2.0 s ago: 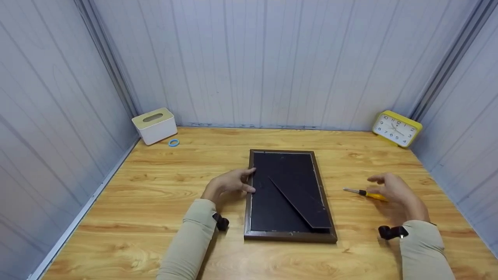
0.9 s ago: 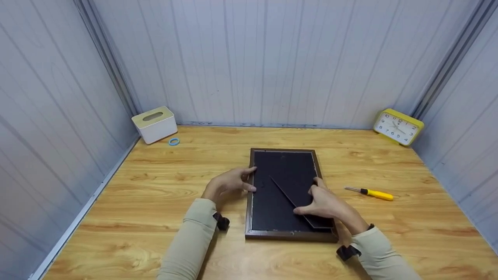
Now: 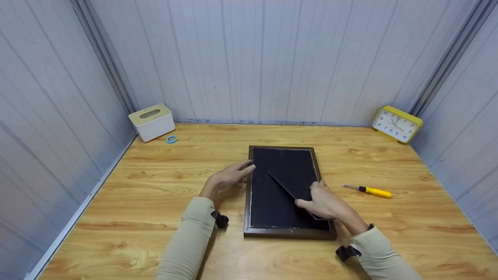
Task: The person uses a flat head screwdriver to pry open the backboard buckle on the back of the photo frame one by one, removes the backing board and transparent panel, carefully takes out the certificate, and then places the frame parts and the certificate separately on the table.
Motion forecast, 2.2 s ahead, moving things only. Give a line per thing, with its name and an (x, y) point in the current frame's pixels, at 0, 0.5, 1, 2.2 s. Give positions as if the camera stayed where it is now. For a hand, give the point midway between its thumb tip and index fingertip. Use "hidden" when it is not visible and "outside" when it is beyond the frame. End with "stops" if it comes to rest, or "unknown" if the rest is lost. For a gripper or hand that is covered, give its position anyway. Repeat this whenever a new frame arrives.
left hand: (252, 164) (251, 168) (252, 174) (251, 174)

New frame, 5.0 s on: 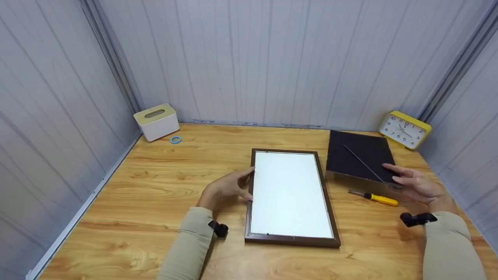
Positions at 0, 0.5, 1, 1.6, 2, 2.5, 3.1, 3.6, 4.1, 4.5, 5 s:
brown photo frame: (289, 196) (289, 196) (289, 196) (289, 196) (289, 196) (289, 196) (289, 196) (287, 198) (283, 205) stops
black backing board with stand: (361, 158) (366, 159) (366, 159) (363, 160) (363, 160) (364, 160) (370, 163) stops
red-bordered paper certificate: (289, 194) (289, 194) (289, 194) (289, 194) (289, 194) (289, 194) (289, 194) (287, 195) (283, 202) stops
left hand: (252, 181) (252, 180) (252, 179) (252, 179) (251, 180) (252, 179) (253, 182) (252, 183) (247, 188) (248, 191) (250, 192)
right hand: (385, 170) (382, 169) (376, 175) (376, 178) (376, 178) (379, 173) (339, 171) (313, 199) (311, 197) (310, 202) (311, 205)

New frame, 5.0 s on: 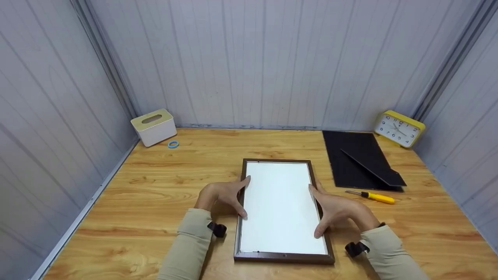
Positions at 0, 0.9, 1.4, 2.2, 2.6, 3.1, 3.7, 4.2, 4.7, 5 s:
red-bordered paper certificate: (281, 206) (281, 206) (281, 205) (281, 198) (292, 170) (312, 132) (301, 139) (306, 161) (307, 155) (304, 149)
right hand: (308, 205) (305, 201) (307, 187) (305, 181) (316, 169) (325, 161) (335, 141) (321, 158) (320, 160) (316, 147)

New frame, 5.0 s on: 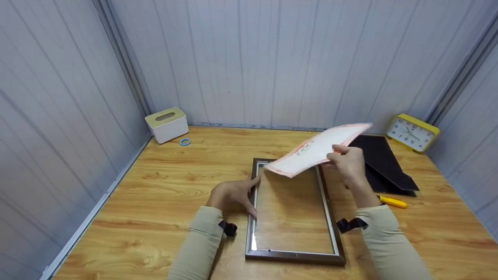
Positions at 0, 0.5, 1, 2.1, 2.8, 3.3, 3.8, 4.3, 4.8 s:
red-bordered paper certificate: (316, 150) (310, 138) (298, 145) hidden (294, 148) stops
right hand: (328, 148) (314, 140) (294, 150) unknown

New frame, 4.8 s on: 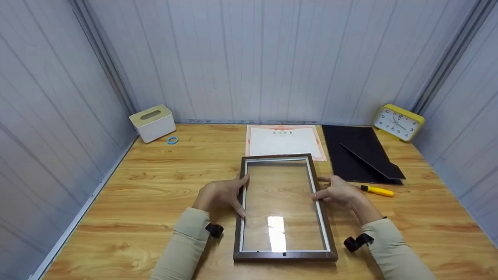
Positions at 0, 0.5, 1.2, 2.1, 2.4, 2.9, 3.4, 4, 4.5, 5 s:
transparent panel: (282, 205) (281, 205) (281, 204) (281, 202) (281, 199) (278, 189) (267, 149) (252, 128) (249, 132) (214, 125)
left hand: (247, 191) (246, 190) (245, 182) (247, 179) (247, 177) (245, 167) (236, 150) (223, 144) (219, 143) (190, 133)

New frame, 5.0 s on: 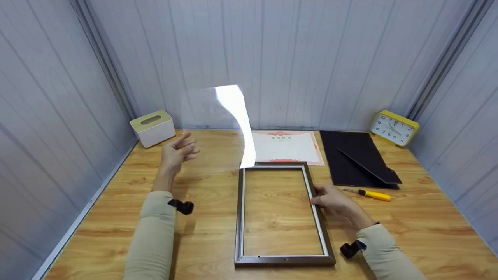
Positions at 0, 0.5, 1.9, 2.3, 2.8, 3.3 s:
transparent panel: (214, 130) (203, 141) (213, 152) stops
left hand: (190, 138) (177, 141) (201, 159) (200, 159) stops
right hand: (306, 195) (307, 194) (315, 201) stops

